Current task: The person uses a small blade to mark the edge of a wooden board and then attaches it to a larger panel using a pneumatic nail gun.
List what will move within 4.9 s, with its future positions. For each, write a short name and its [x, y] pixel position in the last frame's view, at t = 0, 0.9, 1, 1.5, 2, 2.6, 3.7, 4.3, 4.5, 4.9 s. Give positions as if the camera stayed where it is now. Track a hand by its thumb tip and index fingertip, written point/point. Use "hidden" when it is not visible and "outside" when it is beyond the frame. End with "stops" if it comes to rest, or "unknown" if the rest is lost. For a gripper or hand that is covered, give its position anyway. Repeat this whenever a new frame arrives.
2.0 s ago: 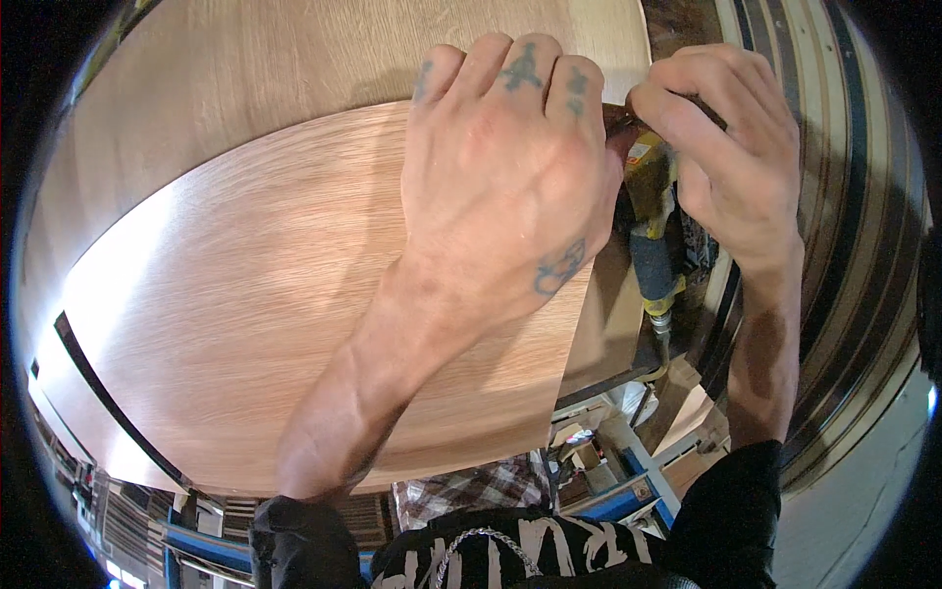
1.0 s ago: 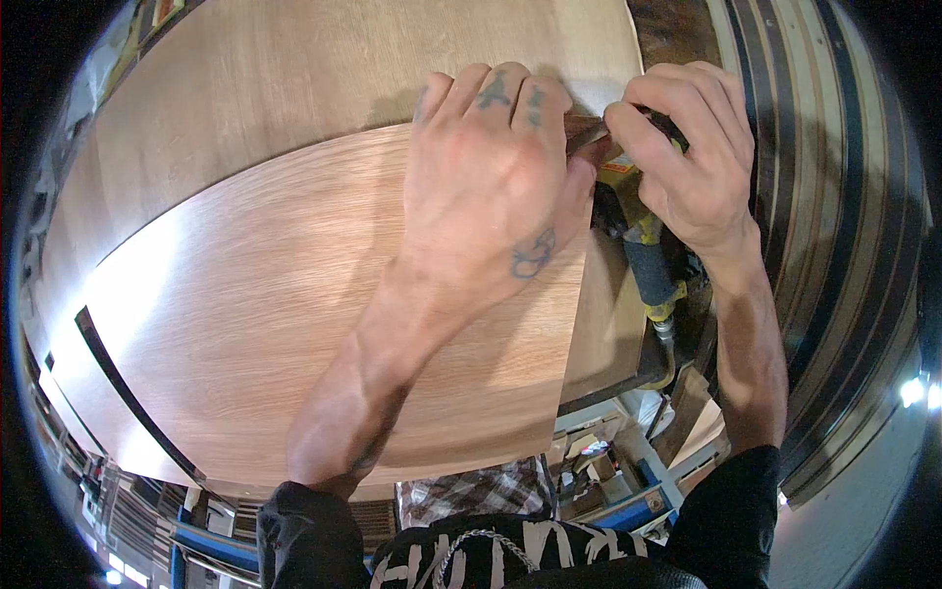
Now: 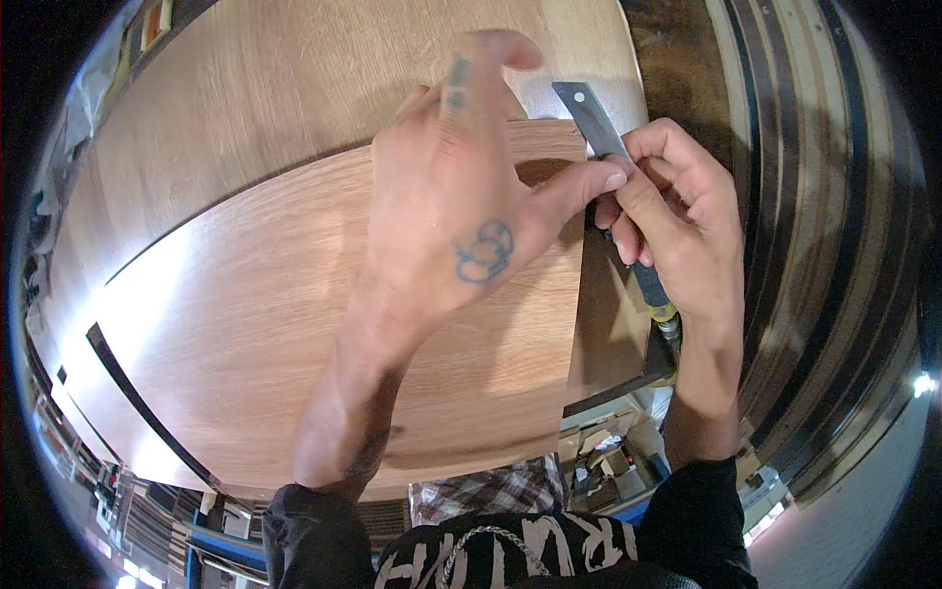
small steel blade: [598, 130] [585, 136] [582, 136] [736, 206] [630, 329] [568, 158] [594, 168] [579, 147] [611, 175] [579, 144]
thin wood-grain board: [331, 309] [339, 299] [348, 298] [344, 311] [322, 313] [343, 328] [344, 330] [342, 346] [352, 333] [373, 344]
left hand: [599, 185]/[529, 119] [492, 124]/[480, 48] [501, 124]/[496, 60] [521, 135]/[557, 123] [538, 130]/[541, 108] [546, 135]/[517, 54] [508, 100]/[443, 8] [457, 123]/outside [447, 109]/outside [541, 134]/outside
right hand: [606, 163]/[607, 172] [598, 189]/[608, 183] [600, 202]/[602, 182] [737, 230]/[742, 224] [622, 315]/[629, 305] [627, 193]/[620, 157] [637, 194]/[619, 237] [629, 169]/[614, 208] [644, 186]/[627, 218] [634, 174]/[618, 196]

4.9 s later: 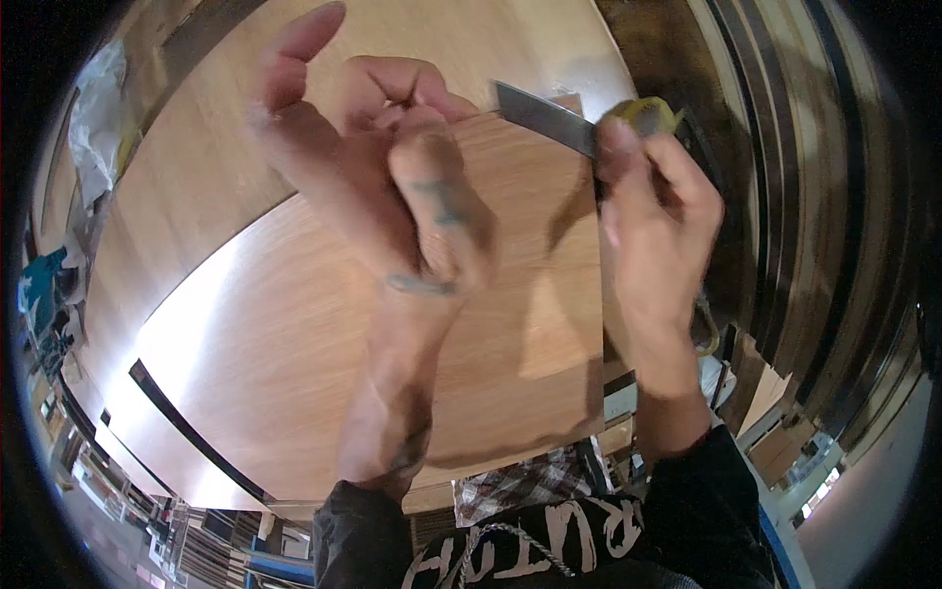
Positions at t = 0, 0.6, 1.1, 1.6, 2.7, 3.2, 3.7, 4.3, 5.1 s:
small steel blade: [553, 122] [604, 136] [571, 155] [587, 152] [532, 139] [533, 138] [541, 131] [567, 133] [515, 111]
thin wood-grain board: [353, 321] [334, 323] [333, 353] [309, 360] [301, 341] [294, 343] [292, 344] [287, 343] [298, 348]
left hand: [457, 114]/[318, 3] [412, 118]/[290, 21] [381, 133]/[313, 77] [393, 128]/[335, 62] [390, 105]/[311, 59] [384, 118]/[306, 57] [387, 119]/[300, 50] [401, 128]/[322, 44] [385, 112]/[314, 41]
right hand: [612, 139]/[602, 165] [632, 139]/[625, 166] [602, 146]/[595, 173] [631, 148]/[620, 177] [591, 133]/[584, 176] [595, 140]/[591, 175] [594, 126]/[591, 173] [609, 136]/[597, 158] [587, 126]/[580, 158]

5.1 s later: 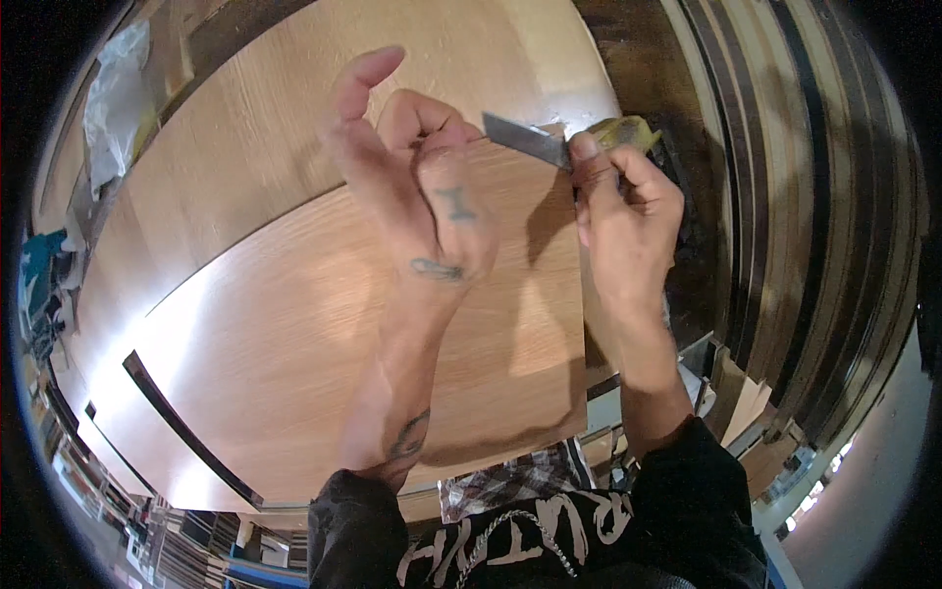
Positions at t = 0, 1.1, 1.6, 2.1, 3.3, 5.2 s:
small steel blade: [533, 143] [546, 131] [695, 139] [569, 123] [560, 131] [539, 154]
thin wood-grain board: [346, 331] [347, 326] [345, 314] [348, 313] [335, 307] hidden
left hand: [443, 137]/[383, 63] [437, 140]/[385, 56] [446, 140]/[381, 60] [429, 148]/[391, 60] [463, 129]/[440, 47] unknown
right hand: [593, 160]/[584, 186] [569, 194]/[579, 172] [679, 168]/[683, 177] [588, 168]/[591, 145] [575, 198]/[579, 170] [584, 164]/[581, 149]

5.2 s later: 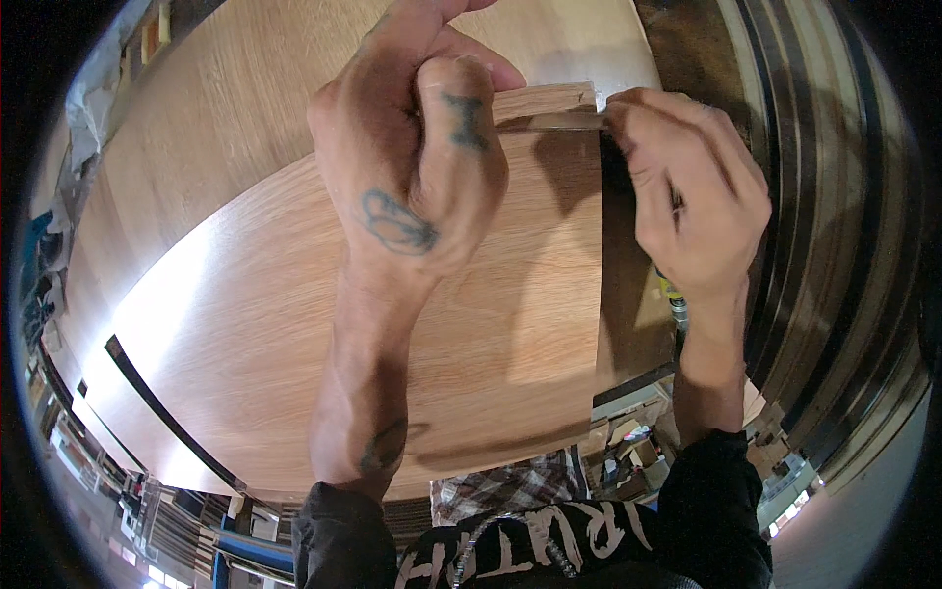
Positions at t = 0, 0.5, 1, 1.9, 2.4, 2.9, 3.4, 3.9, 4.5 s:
small steel blade: [567, 122] [567, 109] [562, 122] [567, 117] [597, 105] [629, 94] [614, 110] [604, 107] [598, 116]
thin wood-grain board: hidden hidden [313, 297] [323, 279] [318, 275] [308, 275] [321, 276] stops
right hand: [623, 141]/[623, 121] [637, 112]/[618, 100] [582, 178]/[593, 157] [552, 170]/[576, 157] [647, 116]/[655, 105] [644, 121]/[642, 104] [622, 134]/[619, 149] [605, 128]/[623, 162] [606, 147]/[631, 168]

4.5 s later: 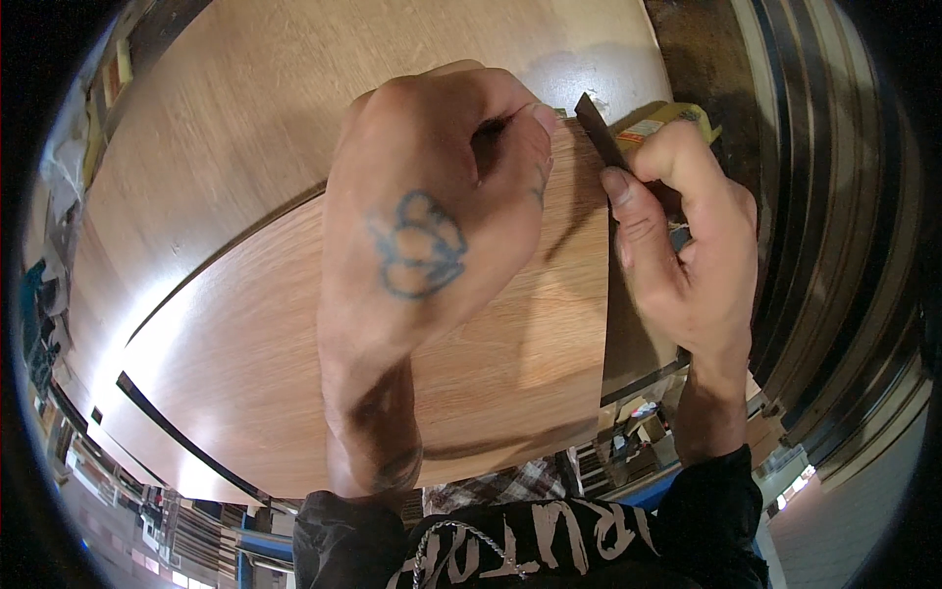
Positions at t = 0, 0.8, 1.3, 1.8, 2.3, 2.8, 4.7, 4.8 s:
small steel blade: [602, 138] [580, 141] [579, 149] [585, 147] [607, 133] [633, 132] [600, 155] [593, 159]
thin wood-grain board: [315, 331] [302, 338] [293, 365] [296, 377] [294, 375] [297, 374] [290, 396] [285, 404]
left hand: [535, 123]/[521, 128] [464, 109]/[516, 65] [473, 88]/[489, 31] [472, 90]/[484, 98] [452, 103]/[456, 47] [466, 109]/[477, 35] [477, 105]/[520, 131] [467, 105]/[524, 128]
right hand: [610, 176]/[638, 198] [604, 219]/[601, 193] [587, 209]/[604, 195] [587, 217]/[593, 196] [617, 181]/[629, 190] [636, 163]/[633, 175] [610, 224]/[624, 218] [608, 225]/[620, 229]

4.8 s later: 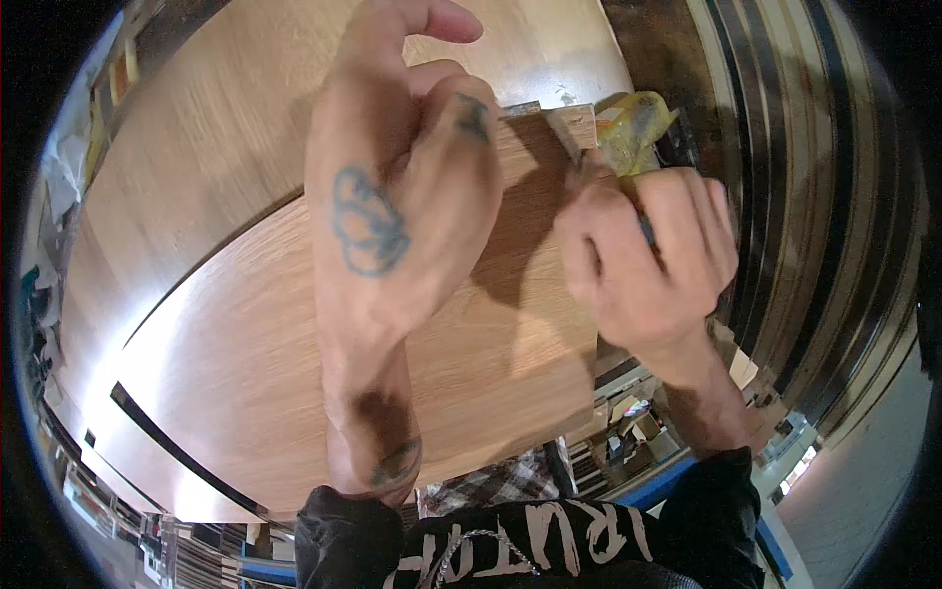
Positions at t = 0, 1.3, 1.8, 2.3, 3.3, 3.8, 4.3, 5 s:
small steel blade: [567, 140] [597, 135] [597, 125] [600, 124] [664, 121] outside stops
thin wood-grain board: [312, 336] [322, 321] [328, 323] [323, 326] [303, 343] [331, 358] [344, 380] [327, 409]
left hand: [483, 76]/[513, 106] [463, 86]/[463, 58] [518, 79]/[465, 31] [464, 79]/[458, 116] [481, 84]/[497, 119] [542, 106]/[500, 115] [431, 20]/[423, 71] [450, 108]/[434, 90]
right hand: [584, 191]/[595, 194] [594, 157]/[601, 170] [595, 142]/[605, 156] [591, 142]/[609, 162] [649, 185]/[657, 170] [695, 144]/[698, 117] [586, 133]/[569, 84] [577, 192]/[620, 143]

